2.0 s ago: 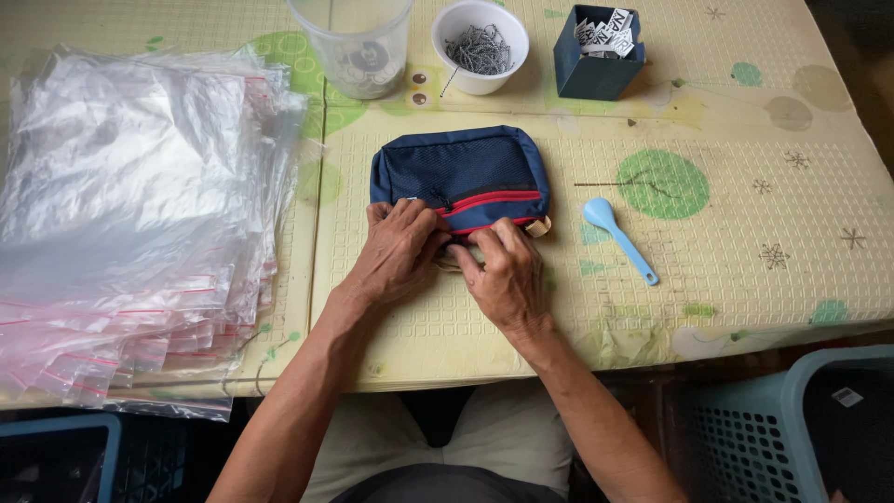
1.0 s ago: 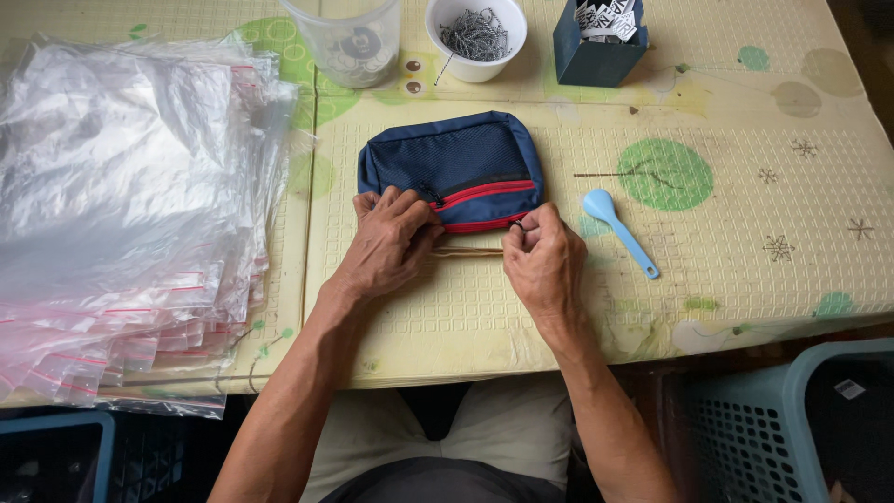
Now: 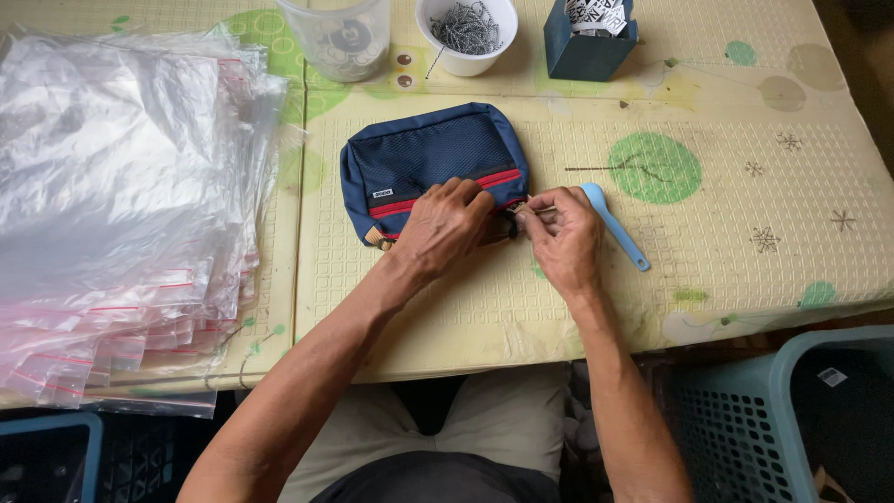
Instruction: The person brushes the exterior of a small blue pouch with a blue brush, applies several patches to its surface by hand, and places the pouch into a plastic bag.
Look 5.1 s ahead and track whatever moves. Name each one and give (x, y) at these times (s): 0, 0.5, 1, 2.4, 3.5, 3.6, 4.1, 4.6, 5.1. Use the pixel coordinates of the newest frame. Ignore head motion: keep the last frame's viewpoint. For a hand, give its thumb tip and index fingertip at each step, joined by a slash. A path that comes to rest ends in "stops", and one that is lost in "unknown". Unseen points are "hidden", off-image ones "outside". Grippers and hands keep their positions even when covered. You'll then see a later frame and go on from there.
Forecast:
right hand: (523, 215)/(528, 204) (514, 210)/(519, 206) (509, 204)/(513, 201) (509, 209)/(515, 213) (509, 218)/(515, 221) (513, 216)/(522, 221) (524, 215)/(532, 209) (526, 218)/(528, 214) (519, 169)/(522, 181)

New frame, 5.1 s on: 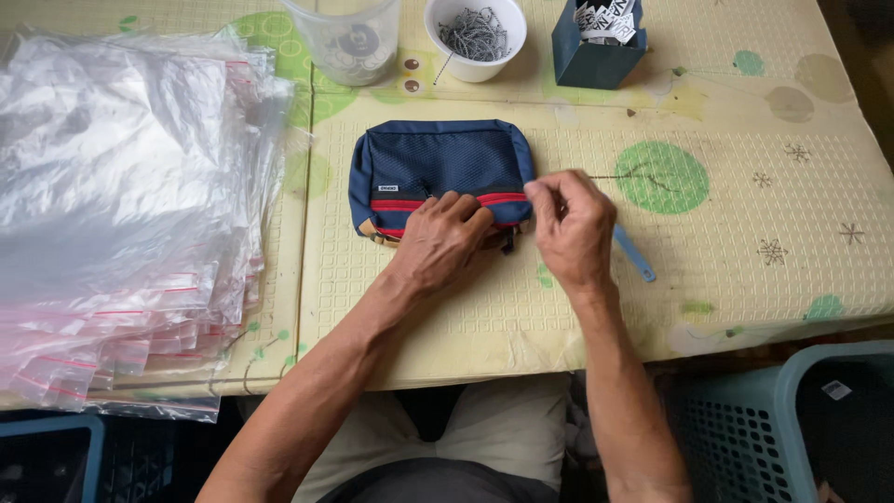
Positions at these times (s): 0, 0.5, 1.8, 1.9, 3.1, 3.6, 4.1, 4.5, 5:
navy pouch with red zippers: (441, 179) (419, 178) (449, 183) (449, 183) (449, 183) (449, 183) (449, 183) (443, 182) (434, 183)
thin grey tag string: hidden hidden (467, 171) (460, 168) (453, 204) (475, 205) (489, 179) (541, 191) (540, 201)
left hand: (488, 228)/(477, 231) (508, 239)/(468, 216) (449, 160)/(423, 142) (449, 160)/(422, 143) (458, 159)/(426, 149) (465, 158)/(436, 151) (482, 175)/(467, 170) (504, 240)/(505, 221) (486, 227)/(488, 226)
right hand: (527, 179)/(530, 191) (453, 62)/(439, 51) (495, 157)/(505, 145) (504, 152)/(505, 136) (445, 182)/(440, 178) (462, 177)/(463, 165) (496, 178)/(491, 180) (542, 190)/(538, 194) (538, 189)/(536, 192)

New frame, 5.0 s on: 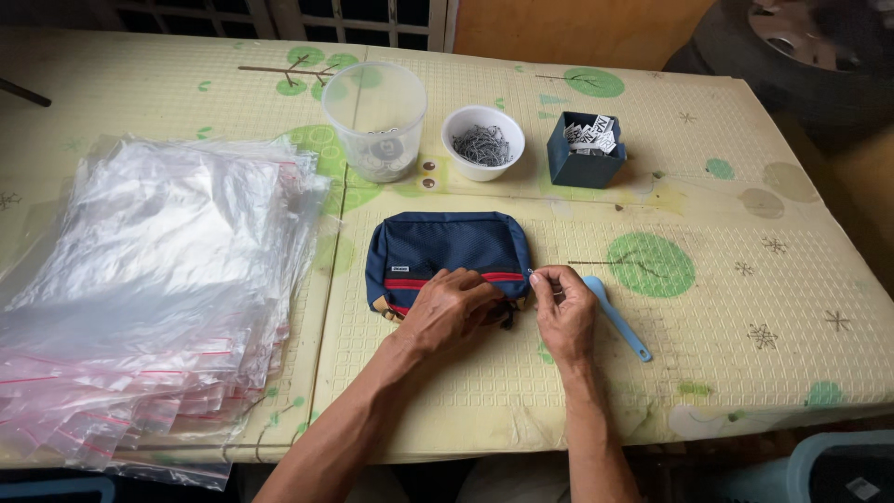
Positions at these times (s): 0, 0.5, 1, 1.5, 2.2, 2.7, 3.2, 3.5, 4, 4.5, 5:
thin grey tag string: (541, 281) (537, 281) (538, 283) (537, 283) (528, 305) (528, 310) (527, 303) (524, 309) (527, 306) (523, 297) (524, 307)
left hand: (493, 302)/(494, 301) (492, 304)/(496, 304) (493, 307)/(498, 304) (492, 310)/(497, 305) (489, 301)/(498, 297) (489, 312)/(502, 306) (500, 317)/(498, 312) stops
right hand: (539, 270)/(536, 273) (537, 273)/(534, 276) (535, 275)/(532, 277) (533, 279)/(531, 282) (532, 308)/(527, 311) (530, 313)/(527, 319) stops

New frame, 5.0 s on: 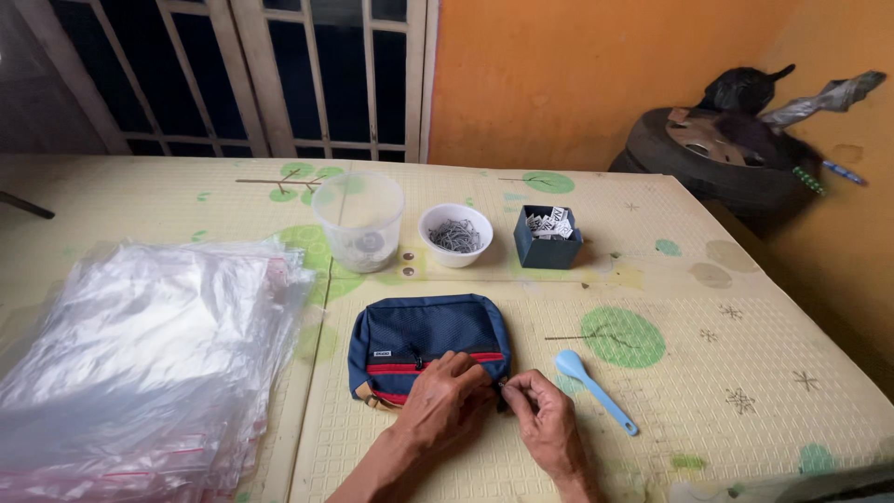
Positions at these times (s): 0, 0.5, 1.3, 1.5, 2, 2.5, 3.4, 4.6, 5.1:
right hand: (507, 388)/(507, 397) (508, 388)/(507, 395) (507, 388)/(506, 392) (507, 388)/(506, 393) (505, 387)/(501, 388) (502, 383)/(501, 386) (493, 384)/(494, 393) (495, 378)/(495, 382) (494, 379)/(492, 381)

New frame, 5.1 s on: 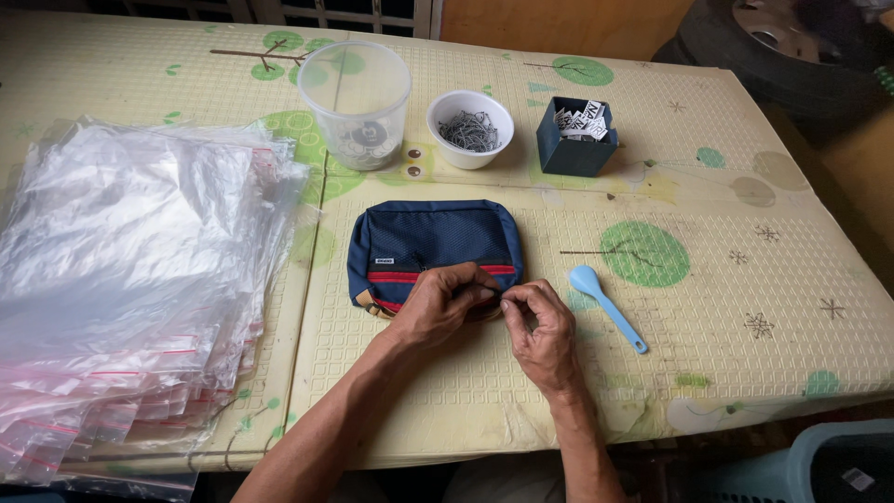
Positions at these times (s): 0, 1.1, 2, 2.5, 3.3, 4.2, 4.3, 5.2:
left hand: (489, 295)/(497, 293) (487, 295)/(498, 289) (483, 286)/(488, 278) (485, 287)/(490, 279) (487, 289)/(496, 282) (480, 294)/(491, 274) (481, 292)/(485, 271) (487, 289)/(481, 275)
right hand: (507, 296)/(504, 298) (516, 292)/(510, 295) (507, 293)/(507, 299) (505, 285)/(502, 288) (495, 290)/(495, 293) (482, 302)/(494, 273) (483, 299)/(488, 275) (497, 297)/(494, 291)

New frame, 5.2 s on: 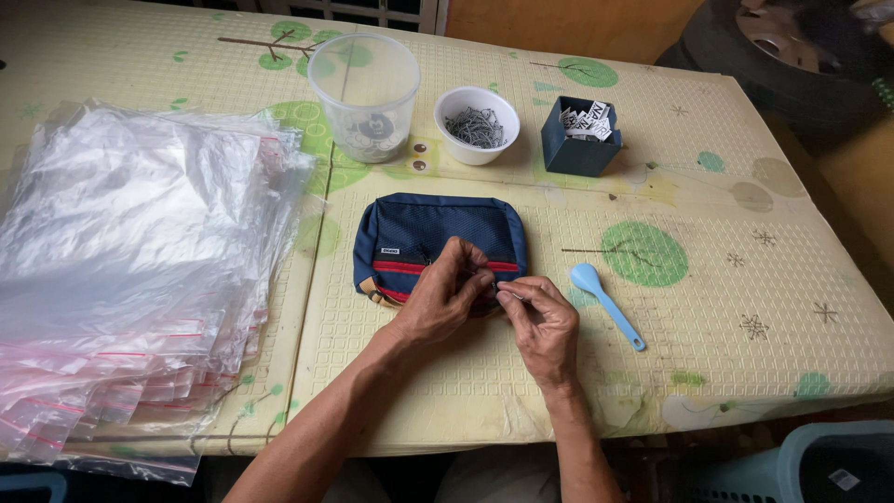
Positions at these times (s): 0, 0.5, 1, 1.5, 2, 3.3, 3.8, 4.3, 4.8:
thin grey tag string: (508, 292) (511, 289) (501, 297) (500, 295) (489, 283) stops
round black and grey patch tag: (376, 127) (376, 127) (376, 127) (376, 127) (376, 127) hidden (369, 100) (371, 82) (444, 166)
left hand: (492, 282)/(486, 269) (492, 281)/(489, 260) (490, 287)/(492, 268) (486, 286)/(488, 273) (481, 278)/(484, 268) (355, 96)/(364, 99) (364, 113)/(359, 95) (363, 70)/(357, 72) (448, 175)/(457, 138)

